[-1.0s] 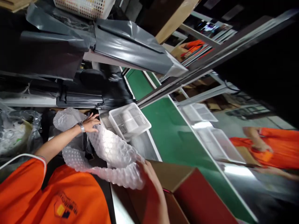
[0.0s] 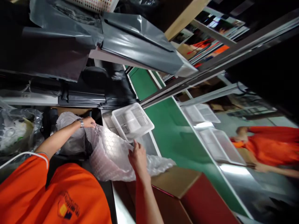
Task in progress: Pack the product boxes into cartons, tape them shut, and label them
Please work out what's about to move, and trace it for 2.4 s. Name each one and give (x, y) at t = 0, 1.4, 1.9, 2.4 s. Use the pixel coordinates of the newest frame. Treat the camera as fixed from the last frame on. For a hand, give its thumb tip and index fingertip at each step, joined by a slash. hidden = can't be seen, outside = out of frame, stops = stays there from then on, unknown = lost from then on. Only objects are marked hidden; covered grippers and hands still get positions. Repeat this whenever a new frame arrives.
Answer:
bubble wrap sheet: (119, 159) (125, 171) (119, 169) (119, 169)
long strip of bubble wrap: (72, 132) (73, 131) (72, 131) (74, 141)
left hand: (95, 127)/(94, 127) (93, 124)/(90, 127) (78, 145)/(79, 147) (106, 128)/(101, 131)
right hand: (130, 148)/(131, 139) (116, 141)/(111, 146) (100, 134)/(99, 138) (103, 132)/(106, 138)

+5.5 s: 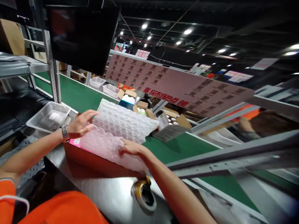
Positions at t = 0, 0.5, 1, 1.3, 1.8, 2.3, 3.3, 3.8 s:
bubble wrap sheet: (117, 134) (106, 138) (104, 142) (102, 145) (105, 148) (99, 151) stops
brown cardboard carton: (100, 159) (100, 159) (100, 159) (100, 159) (100, 159) (97, 154) (107, 165) (110, 163)
left hand: (92, 126)/(99, 114) (89, 146)/(105, 133) (97, 136)/(103, 137) (89, 151)/(101, 142) (98, 165)/(107, 146) (98, 167)/(111, 151) unknown

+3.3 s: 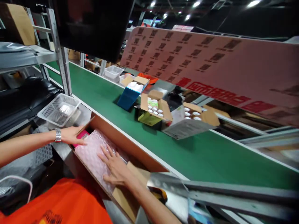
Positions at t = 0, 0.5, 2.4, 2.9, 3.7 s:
brown cardboard carton: (111, 169) (114, 168) (114, 168) (104, 169) (110, 164)
right hand: (104, 179)/(97, 155) (110, 169)/(102, 149) unknown

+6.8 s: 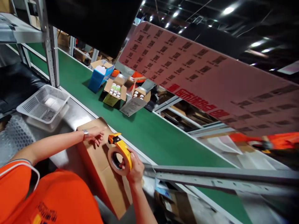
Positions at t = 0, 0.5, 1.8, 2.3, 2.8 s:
yellow tape dispenser with tape roll: (120, 155) (114, 154) (109, 139) (109, 141) outside
left hand: (107, 128)/(104, 135) (108, 134)/(104, 139) (88, 130)/(87, 130) (98, 126)/(91, 122) (114, 142)/(115, 129)
right hand: (131, 152)/(125, 148) (121, 152)/(119, 146) (109, 138)/(111, 137) (111, 140)/(110, 136) outside/(149, 207)

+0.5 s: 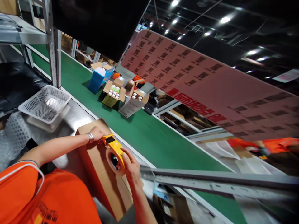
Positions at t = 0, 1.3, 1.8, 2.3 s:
yellow tape dispenser with tape roll: (115, 155) (109, 140) (110, 142) outside
left hand: (108, 136)/(105, 140) (89, 130)/(88, 131) (99, 127)/(92, 123) (115, 144)/(116, 131)
right hand: (121, 154)/(119, 147) (110, 139)/(112, 138) (112, 141)/(111, 137) outside/(149, 209)

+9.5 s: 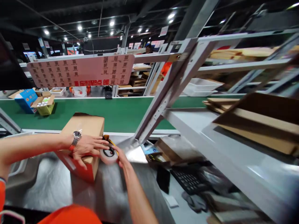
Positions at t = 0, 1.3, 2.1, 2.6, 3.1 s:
brown cardboard carton: (82, 144) (78, 150) (79, 150) (76, 161) (72, 172)
yellow tape dispenser with tape roll: hidden (115, 187) (89, 210) (141, 183) (134, 179)
left hand: (86, 172)/(101, 159) (103, 147)/(98, 139) (93, 116)/(88, 118) unknown

